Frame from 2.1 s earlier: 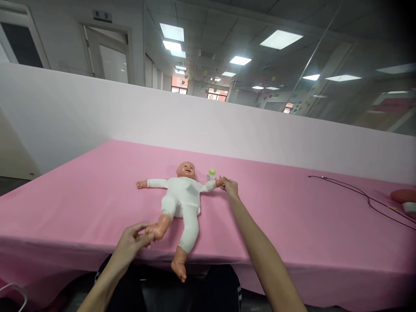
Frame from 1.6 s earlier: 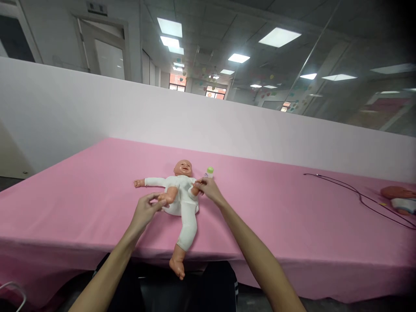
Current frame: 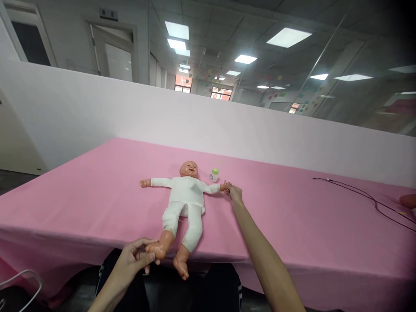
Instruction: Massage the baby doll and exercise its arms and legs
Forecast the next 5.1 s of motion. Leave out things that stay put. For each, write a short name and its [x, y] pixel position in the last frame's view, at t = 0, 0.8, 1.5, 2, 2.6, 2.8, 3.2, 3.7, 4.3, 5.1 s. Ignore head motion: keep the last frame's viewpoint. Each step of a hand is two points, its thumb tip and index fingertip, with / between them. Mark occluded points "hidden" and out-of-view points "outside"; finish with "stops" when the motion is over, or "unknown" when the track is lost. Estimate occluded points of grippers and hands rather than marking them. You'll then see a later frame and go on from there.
left hand: [158, 251]/[160, 248] [158, 244]/[158, 238] [153, 217]/[152, 220] unknown

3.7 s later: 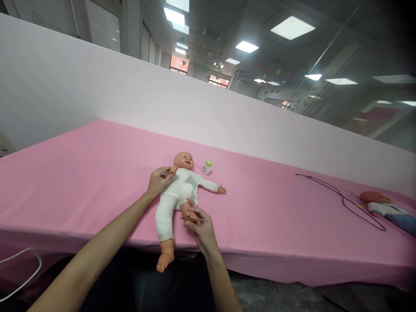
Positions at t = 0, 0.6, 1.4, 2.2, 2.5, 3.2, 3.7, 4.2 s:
left hand: [174, 172]/[174, 169] [176, 175]/[176, 171] [165, 165]/[164, 165] [162, 164]/[161, 165] [176, 177]/[175, 173] [174, 171]/[174, 170] [149, 157]/[151, 162] [178, 179]/[179, 176]
right hand: [184, 224]/[189, 211] [192, 213]/[194, 204] [195, 227]/[197, 216] [200, 234]/[201, 222] [193, 203]/[193, 198] [194, 219]/[196, 208] [196, 254]/[198, 237] [187, 208]/[188, 199]

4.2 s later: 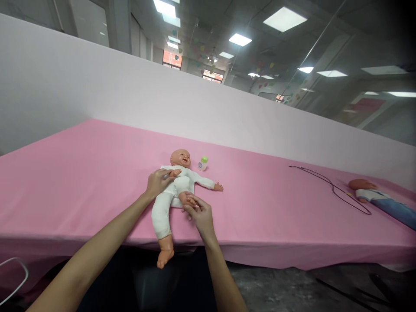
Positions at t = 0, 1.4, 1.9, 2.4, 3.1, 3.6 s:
right hand: [184, 205]/[185, 196] [195, 250]/[195, 234] [180, 200]/[182, 193] [199, 241]/[200, 228] [199, 251]/[195, 231] [213, 284]/[196, 261]

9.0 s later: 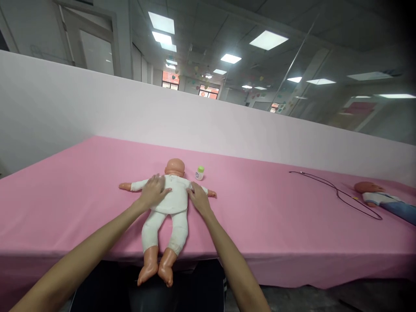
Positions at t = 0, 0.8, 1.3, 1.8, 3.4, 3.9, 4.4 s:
left hand: [172, 187]/[167, 178] [192, 160]/[199, 164] [181, 159]/[191, 158] [168, 177]/[168, 179] [171, 189]/[171, 194] [170, 198]/[167, 202] [167, 204]/[166, 208]
right hand: [188, 187]/[190, 181] [199, 168]/[198, 162] unknown

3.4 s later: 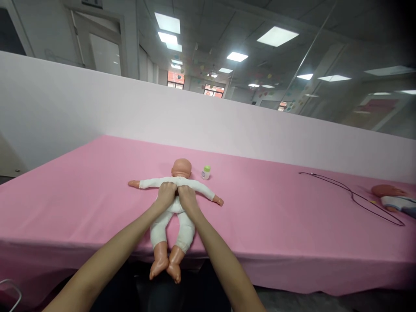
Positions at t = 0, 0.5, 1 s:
left hand: [178, 188]/[178, 193] [178, 196]/[174, 201] [175, 203]/[173, 206]

